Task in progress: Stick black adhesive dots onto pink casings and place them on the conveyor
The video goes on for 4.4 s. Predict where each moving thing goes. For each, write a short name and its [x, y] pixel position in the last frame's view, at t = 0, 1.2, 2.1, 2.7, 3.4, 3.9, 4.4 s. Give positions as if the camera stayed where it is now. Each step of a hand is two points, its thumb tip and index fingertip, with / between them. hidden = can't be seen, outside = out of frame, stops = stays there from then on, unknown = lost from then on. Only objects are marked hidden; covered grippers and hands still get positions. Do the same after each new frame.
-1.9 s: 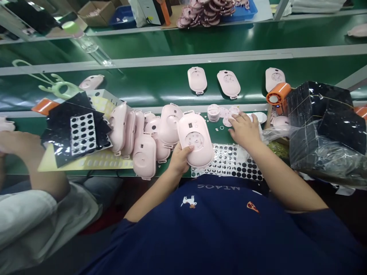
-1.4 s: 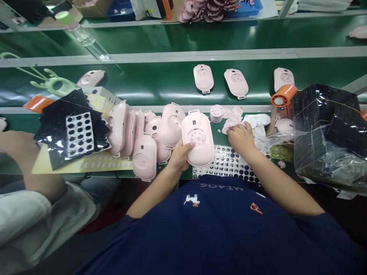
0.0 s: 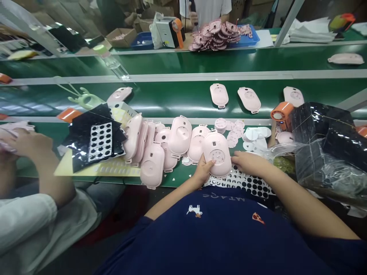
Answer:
pink oval casing: [217, 154] [235, 155] [213, 123] [211, 103] [206, 103] stops
pink oval casing: [219, 95] [219, 95] [219, 95] [219, 95] [230, 89] [242, 83] [205, 153]
left hand: [216, 159]/[212, 148] [226, 169]/[222, 152] [204, 119]/[201, 113] [208, 93]/[206, 88] [203, 178]/[206, 174] [205, 154]/[207, 141] [204, 158]/[201, 146]
right hand: [237, 165]/[233, 165] [239, 154]/[252, 150] [242, 157]/[241, 147] [238, 178]/[233, 176] unknown

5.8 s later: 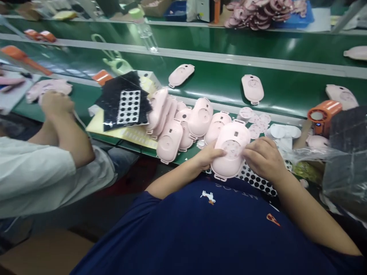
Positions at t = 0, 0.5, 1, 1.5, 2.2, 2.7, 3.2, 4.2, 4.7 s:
pink oval casing: [231, 150] [224, 137] [228, 146] [236, 147] [241, 147] [240, 147] [236, 89] [257, 86] [257, 86]
pink oval casing: [181, 75] [181, 75] [181, 75] [181, 75] [181, 75] [181, 75] [181, 75] [216, 109] [239, 131]
left hand: [230, 154]/[231, 140] [224, 143]/[221, 129] [228, 151]/[224, 140] [232, 160]/[229, 143] [233, 165]/[239, 143] [233, 165]/[239, 144] [234, 94]/[231, 81] unknown
right hand: [248, 153]/[240, 155] [250, 161]/[247, 162] [250, 161]/[249, 165] [258, 159]/[263, 159] [251, 150]/[268, 148] [252, 149]/[262, 143] [248, 156]/[249, 146] [253, 139]/[248, 134] [258, 137]/[247, 132]

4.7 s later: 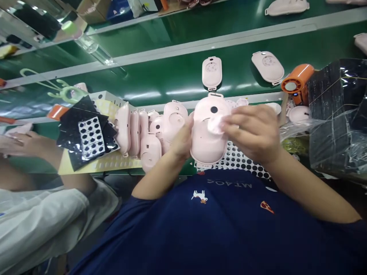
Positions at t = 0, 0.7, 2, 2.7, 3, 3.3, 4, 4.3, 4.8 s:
pink oval casing: [209, 130] [216, 152] [190, 81] stops
pink oval casing: [175, 121] [175, 121] [176, 120] [219, 147] [219, 146] [223, 153] [193, 128] [223, 142] [232, 143]
left hand: [191, 113]/[207, 111] [221, 153]/[222, 124] [176, 119]/[166, 113] [216, 138]/[216, 118] [219, 146]/[215, 118] [225, 155]/[223, 125] [192, 137]/[179, 110] [223, 147]/[212, 128] [231, 155]/[221, 131]
right hand: [228, 131]/[217, 128] [232, 167]/[222, 159] [234, 127]/[231, 130] [235, 160]/[219, 151] [234, 164]/[217, 157] [231, 155]/[223, 155] [242, 154]/[237, 155] [245, 166]/[242, 167] [249, 153]/[250, 154]

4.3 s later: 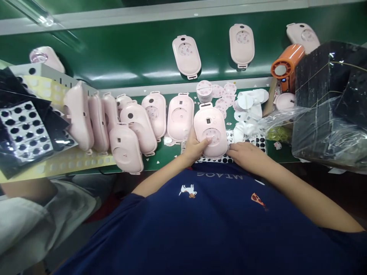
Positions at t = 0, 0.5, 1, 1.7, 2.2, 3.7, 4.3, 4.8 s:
pink oval casing: [210, 131] [221, 136] [233, 139] [243, 140] [164, 49] [211, 52] stops
pink oval casing: [180, 118] [180, 118] [180, 118] [180, 118] [180, 118] [180, 118] [176, 111] [218, 148]
left hand: [210, 137]/[199, 116] [219, 145]/[208, 119] [223, 149]/[214, 121] [223, 152]/[217, 119] [162, 23]/[164, 40] [211, 141]/[214, 125] [182, 104]/[160, 85] [218, 148]/[205, 118]
right hand: [233, 155]/[230, 156] [238, 143]/[239, 144] [230, 135]/[236, 133] [230, 130]/[237, 108] [221, 149]/[218, 146] [226, 154]/[228, 157] [230, 151]/[230, 150] [228, 143]/[236, 142]

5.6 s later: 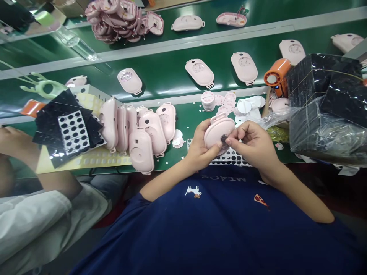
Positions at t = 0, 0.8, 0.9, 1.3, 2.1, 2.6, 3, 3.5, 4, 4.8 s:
pink oval casing: [220, 134] [226, 134] [230, 124] [197, 131] [208, 138] [210, 140] [210, 137] [215, 131] [153, 68] [189, 69]
left hand: [221, 145]/[212, 120] [224, 152]/[217, 118] [221, 145]/[215, 117] [193, 137]/[192, 124] [200, 136]/[204, 126] [210, 143]/[206, 126] [208, 139]/[206, 124] [216, 136]/[209, 118] [168, 94]/[156, 78] [190, 67]/[174, 57]
right hand: [226, 139]/[242, 139] [227, 137]/[226, 120] [234, 128]/[232, 111] [230, 139]/[225, 139] [217, 156]/[206, 147] [221, 156]/[208, 145] [228, 138]/[223, 140] [219, 135]/[219, 135] [229, 147]/[229, 150] [227, 146]/[226, 152]

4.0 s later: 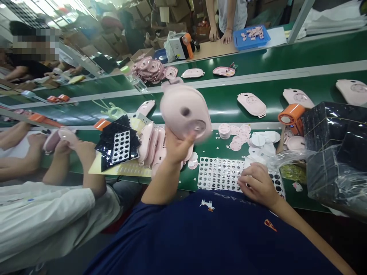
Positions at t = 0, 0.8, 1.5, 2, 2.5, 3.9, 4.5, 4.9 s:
pink oval casing: [185, 112] [210, 106] [227, 104] stops
small sheet of black adhesive dots: [121, 147] [121, 147] [121, 147] [122, 144] [182, 130] [218, 162] [223, 156] [221, 149]
left hand: [192, 130]/[186, 117] [211, 104]/[200, 97] [213, 102]/[213, 89] [126, 152]/[118, 147] [168, 144]/[175, 137] [230, 175]/[225, 170] [231, 172]/[223, 165] [231, 179]/[225, 167]
right hand: [239, 180]/[239, 183] [238, 177]/[236, 183] [235, 177]/[235, 178] [234, 179]/[236, 179] [236, 175]/[233, 172] [228, 180]/[234, 191] [229, 178]/[234, 188] [234, 175]/[239, 184]

